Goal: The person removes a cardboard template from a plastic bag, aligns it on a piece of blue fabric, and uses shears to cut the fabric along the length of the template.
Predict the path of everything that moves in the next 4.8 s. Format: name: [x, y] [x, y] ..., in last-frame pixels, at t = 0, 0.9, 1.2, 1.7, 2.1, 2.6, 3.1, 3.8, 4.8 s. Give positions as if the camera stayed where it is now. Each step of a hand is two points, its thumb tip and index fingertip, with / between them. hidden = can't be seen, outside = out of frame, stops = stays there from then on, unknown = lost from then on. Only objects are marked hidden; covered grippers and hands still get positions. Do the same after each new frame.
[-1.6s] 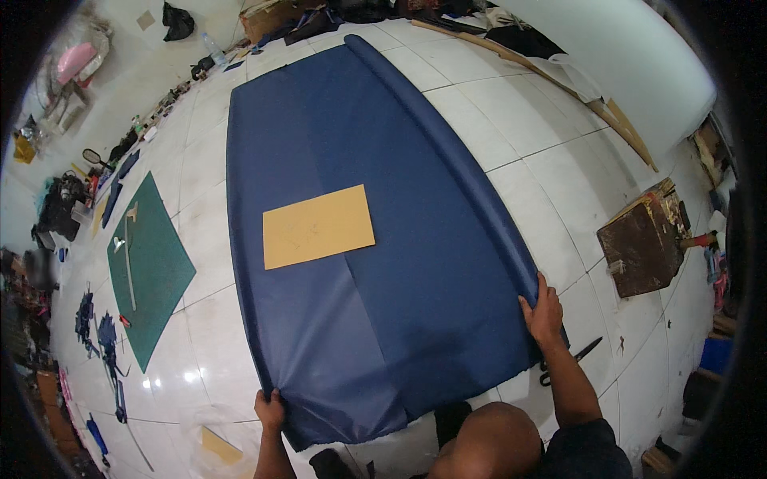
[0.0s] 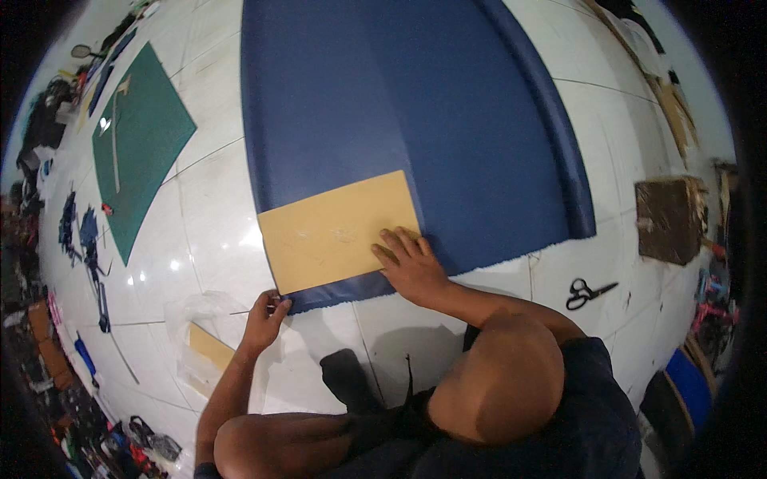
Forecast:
tan cardboard template: [340, 232] [355, 226] [355, 226] [355, 226] [353, 226] [255, 219] [199, 241] [202, 235] [202, 235]
roll of blue fabric: [401, 138] [409, 115] [404, 116] [406, 92] [405, 110] [421, 161] [421, 161] [431, 152] [503, 76]
left hand: [285, 304]/[279, 299] [298, 288]/[294, 294] [297, 288]/[290, 295] [296, 291]/[294, 296] [308, 261]/[274, 253] [220, 267]/[221, 262] [214, 277]/[196, 278] [274, 293]/[269, 278] [568, 220]/[558, 173]
right hand: [385, 271]/[378, 245] [430, 261]/[443, 248] [431, 262]/[440, 258] [431, 264]/[439, 256] [436, 264]/[443, 254] [439, 272]/[443, 260] [447, 276]/[441, 263] [423, 292]/[433, 265] [429, 271]/[431, 258]

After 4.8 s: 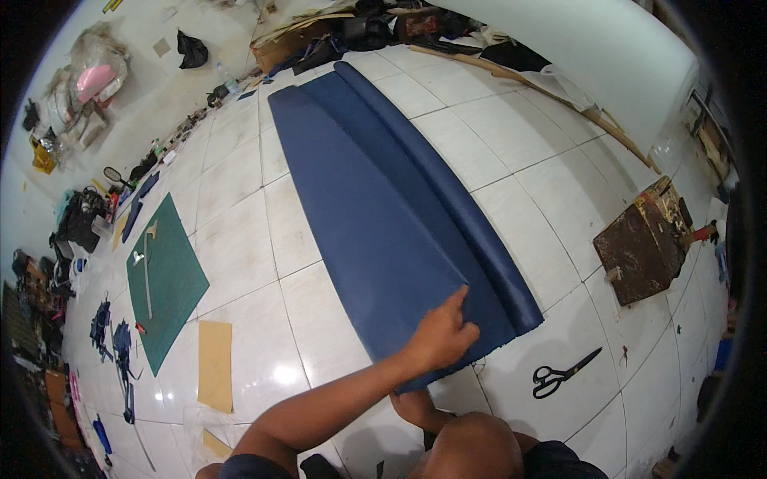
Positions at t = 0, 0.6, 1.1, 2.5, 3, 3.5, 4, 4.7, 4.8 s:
roll of blue fabric: [401, 222] [410, 230] [408, 224] [315, 254] [351, 300] [325, 250] [319, 252] [342, 308] [346, 293]
left hand: [468, 329]/[459, 289] [368, 361]/[364, 357] [383, 370]/[383, 376] [270, 395]/[267, 403] [275, 394]/[272, 405] [280, 395]/[277, 403] [277, 393]/[279, 401] [277, 401]/[279, 408] [280, 401]/[279, 408]
right hand: [392, 391]/[392, 381] [399, 386]/[401, 387] [394, 381]/[388, 384] [455, 329]/[467, 300] [515, 299]/[521, 283] [363, 343]/[377, 339] [373, 360]/[390, 355] [381, 372]/[397, 370] [385, 374]/[400, 371]

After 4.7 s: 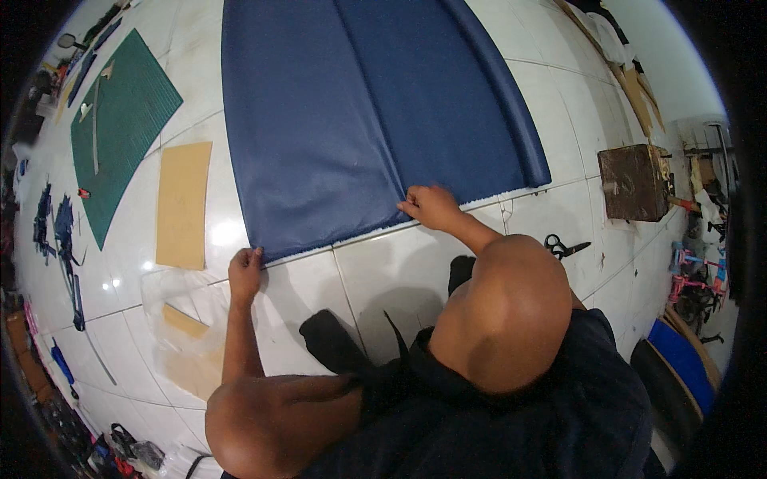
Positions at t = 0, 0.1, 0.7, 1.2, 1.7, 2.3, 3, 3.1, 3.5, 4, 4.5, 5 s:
tan cardboard template: [182, 206] [182, 206] [182, 206] [182, 206] [193, 204] [150, 189] [322, 183] stops
roll of blue fabric: [378, 120] [387, 104] [359, 67] [359, 67] [359, 67] [359, 67] [359, 67] [359, 67] [359, 67] [362, 77] [364, 65] [364, 65]
left hand: [261, 248]/[261, 259] [264, 248]/[261, 259] [295, 214]/[268, 185] [296, 221]/[268, 191] [193, 239]/[175, 267] [134, 245]/[129, 238] [259, 203]/[254, 199] [258, 206]/[247, 202] [261, 236]/[254, 233] [257, 241]/[256, 239] [264, 251]/[252, 237] [275, 247]/[262, 228]
right hand: [402, 207]/[417, 207] [405, 209]/[420, 209] [490, 155]/[507, 127] [385, 221]/[379, 183] [435, 268]/[430, 247] [441, 234]/[443, 218] [398, 218]/[389, 190] [397, 220]/[388, 192] [407, 196]/[413, 183] [404, 198]/[409, 185] [409, 213]/[404, 194] [411, 217]/[398, 198]

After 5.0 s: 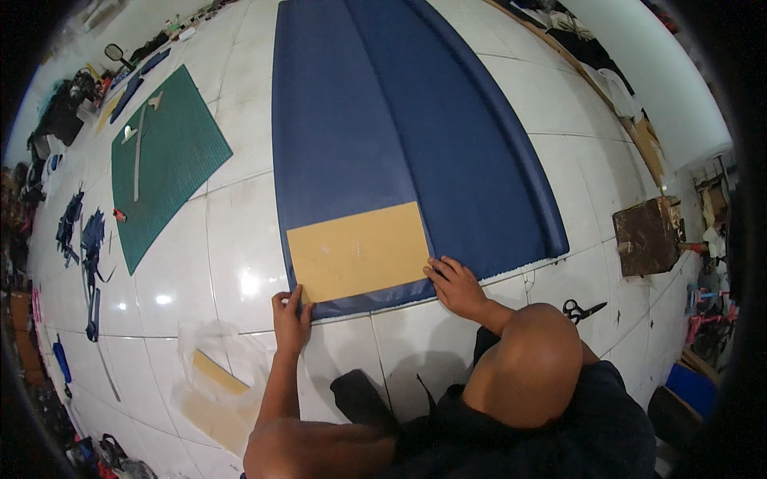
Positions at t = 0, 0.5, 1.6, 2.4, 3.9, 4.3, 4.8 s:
black shears: [581, 313] [590, 311] [506, 333] [467, 318] [459, 298] [459, 261] [457, 213]
left hand: [311, 307]/[300, 287] [289, 288]/[283, 267] [423, 306]/[426, 287] [426, 297]/[428, 289] stops
right hand: [441, 287]/[430, 270] [568, 294]/[578, 291] [503, 360]/[498, 356] [471, 394]/[470, 355] [438, 325]/[449, 337] [431, 289]/[436, 302] [414, 240]/[422, 260]

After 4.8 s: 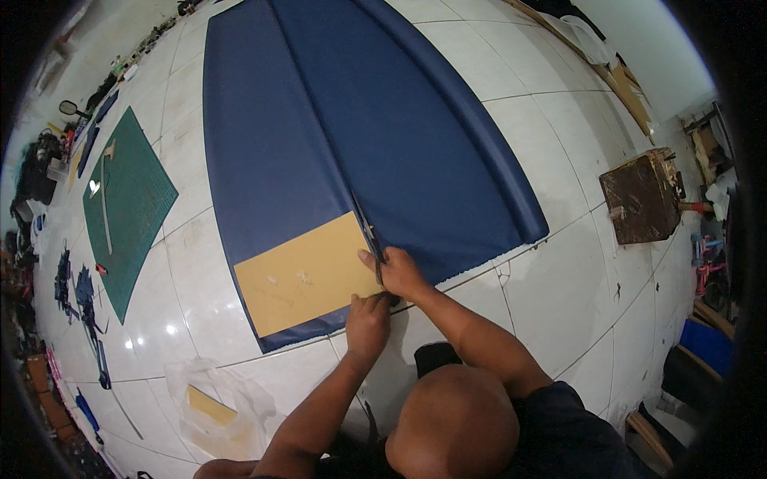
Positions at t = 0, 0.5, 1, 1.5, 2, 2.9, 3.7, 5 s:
black shears: [372, 236] [344, 175] [317, 121] [309, 101] [313, 103] [290, 57] [288, 46] [274, 5]
left hand: [381, 312]/[385, 302] [386, 315]/[389, 307] [389, 322]/[392, 312] [349, 254]/[341, 243] [299, 144]/[282, 140] [305, 168]/[285, 161] [263, 60]/[252, 58] [267, 72]/[257, 70]
right hand: [357, 255]/[375, 270] [330, 191]/[351, 211] [304, 129]/[319, 149] [296, 109]/[313, 129] [302, 113]/[321, 133] [280, 63]/[296, 78] [279, 54]/[295, 66] [262, 10]/[272, 16]

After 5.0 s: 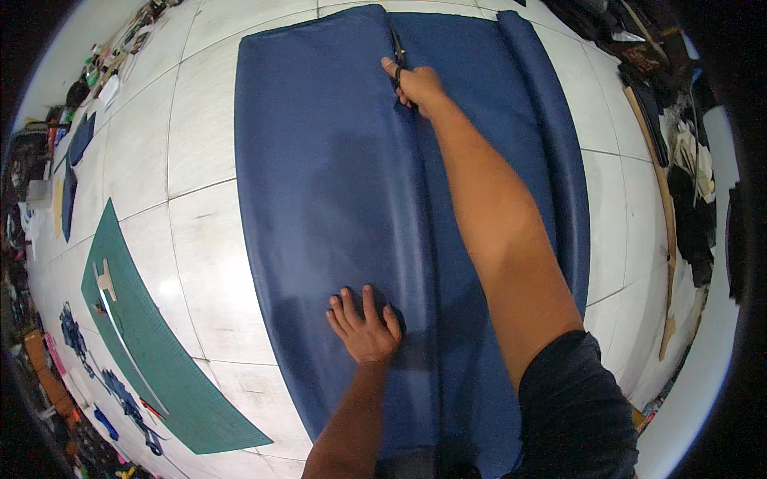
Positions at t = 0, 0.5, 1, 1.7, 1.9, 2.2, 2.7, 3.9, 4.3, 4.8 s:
tan cardboard template: outside outside outside outside outside outside outside [498, 438] [485, 466] outside
black shears: [400, 57] [416, 51] [509, 399] [520, 421] [535, 460] [516, 466] [512, 467] [522, 469] hidden hidden
folded blue fabric strip: hidden [345, 234] [345, 234] [345, 234] [345, 234] [345, 234] [345, 234] [378, 443] [344, 453] [324, 467]
left hand: [381, 308]/[361, 289] [383, 309]/[362, 291] [381, 295]/[362, 276] outside outside outside outside/[318, 471] outside/[349, 474] outside outside
right hand: [373, 66]/[392, 91] [398, 80]/[408, 100] [490, 405]/[516, 395] [506, 435]/[525, 424] [513, 467]/[524, 460] [500, 466]/[503, 466] [498, 472]/[505, 470] [506, 455]/[506, 448] [494, 469]/[503, 466] outside

